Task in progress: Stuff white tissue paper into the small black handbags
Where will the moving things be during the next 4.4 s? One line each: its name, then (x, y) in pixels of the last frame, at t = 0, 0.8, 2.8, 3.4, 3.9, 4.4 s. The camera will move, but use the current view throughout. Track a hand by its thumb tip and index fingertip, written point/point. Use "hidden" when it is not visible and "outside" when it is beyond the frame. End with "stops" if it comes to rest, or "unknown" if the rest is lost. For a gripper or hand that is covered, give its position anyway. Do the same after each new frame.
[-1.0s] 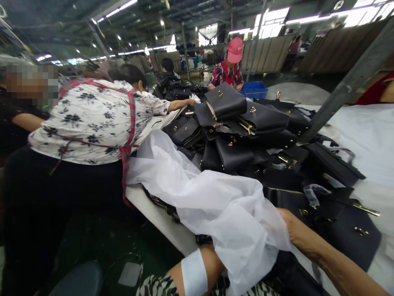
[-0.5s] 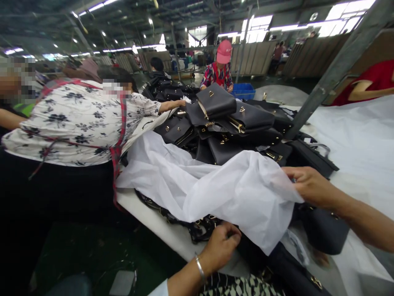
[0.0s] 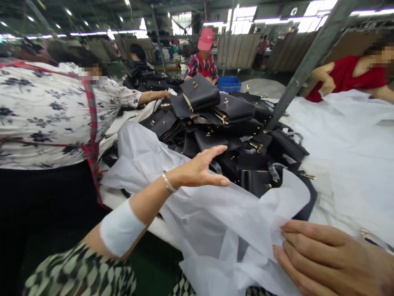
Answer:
white tissue paper sheet: (212, 218) (203, 201) (230, 209) (233, 231) (235, 247) (242, 239)
small black handbag with wrapped handle: (259, 238) (259, 238) hidden (254, 234) (256, 216) (256, 216)
left hand: (227, 188)/(226, 151) (246, 245)/(257, 245) (237, 211)/(232, 194) unknown
right hand: (305, 278)/(275, 262) (341, 211)/(334, 175) unknown

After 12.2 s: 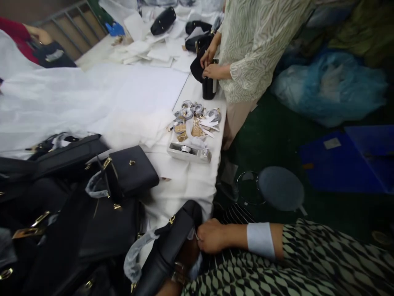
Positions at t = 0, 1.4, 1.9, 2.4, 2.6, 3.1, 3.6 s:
small black handbag with wrapped handle: (167, 249) (156, 239) (157, 250) (161, 243) (163, 240) outside outside
right hand: (200, 245)/(202, 247) (196, 231)/(189, 198) (187, 221)/(181, 206) unknown

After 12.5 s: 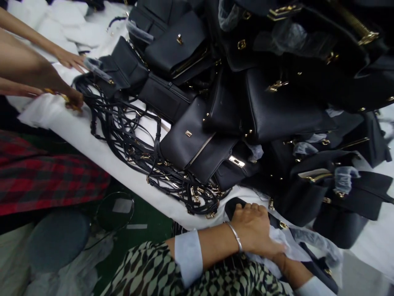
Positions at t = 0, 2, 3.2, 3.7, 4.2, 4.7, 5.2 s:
white tissue paper sheet: (286, 247) (283, 242) (271, 235) (267, 225) (281, 269) (292, 266) (294, 273)
small black handbag with wrapped handle: (283, 238) (302, 247) (284, 235) (306, 261) (307, 268) (303, 261) (303, 257)
left hand: (287, 244)/(267, 214) (267, 224)/(262, 204) (265, 229)/(260, 202) (260, 220)/(262, 202) (272, 240)/(277, 230) (272, 254)/(284, 253) (278, 260)/(289, 260)

